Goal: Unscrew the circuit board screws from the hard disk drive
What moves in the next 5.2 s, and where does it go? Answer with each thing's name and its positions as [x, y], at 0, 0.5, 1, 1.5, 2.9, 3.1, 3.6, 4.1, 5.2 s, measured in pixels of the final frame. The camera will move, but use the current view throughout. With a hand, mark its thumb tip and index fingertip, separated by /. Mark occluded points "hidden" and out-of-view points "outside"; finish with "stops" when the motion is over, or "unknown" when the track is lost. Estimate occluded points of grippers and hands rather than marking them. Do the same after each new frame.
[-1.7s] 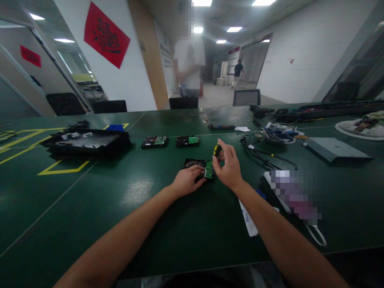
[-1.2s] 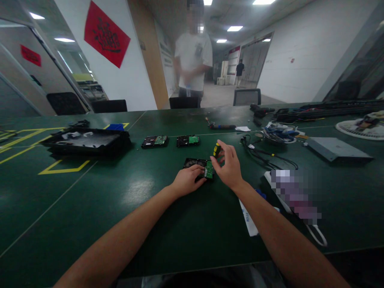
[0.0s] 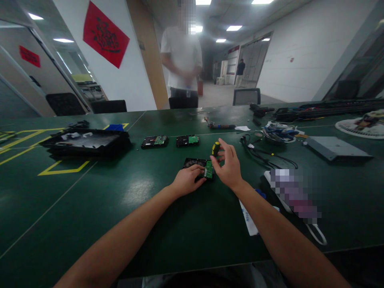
right hand: [214, 156]/[219, 139] [214, 157]/[216, 141] [213, 158]/[215, 141] [214, 157]/[217, 140] [215, 156]/[219, 140] [215, 156]/[219, 140] [215, 157]/[219, 139] [226, 147]/[221, 141] [208, 139]/[202, 144]

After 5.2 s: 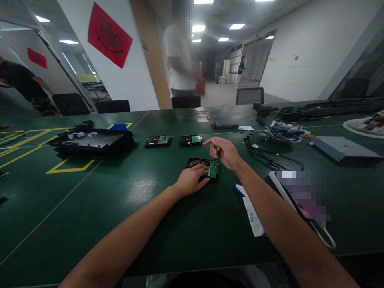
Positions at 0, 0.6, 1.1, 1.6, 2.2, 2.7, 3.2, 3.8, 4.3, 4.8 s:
yellow and black screwdriver: [218, 150] [221, 153] [221, 153] [225, 151] [226, 151] [224, 153] [226, 151] [226, 151] [225, 151] [222, 153]
right hand: [213, 139]/[206, 143] [220, 138]/[217, 148] [220, 140]/[220, 146] [228, 137]/[222, 147] [228, 136]/[224, 149] [224, 139]/[224, 148] [229, 137]/[224, 149] [226, 138]/[223, 146] [227, 137]/[221, 148] [222, 140]/[220, 148]

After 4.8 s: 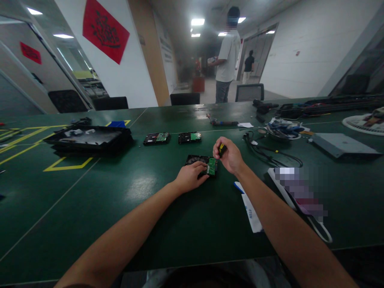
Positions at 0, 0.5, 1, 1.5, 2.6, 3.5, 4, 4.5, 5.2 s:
right hand: [221, 137]/[218, 145] [220, 138]/[220, 144] [226, 134]/[219, 145] [224, 134]/[220, 143] [221, 137]/[218, 143] [224, 135]/[218, 143] [230, 133]/[218, 143] [222, 137]/[220, 143] [224, 136]/[220, 143]

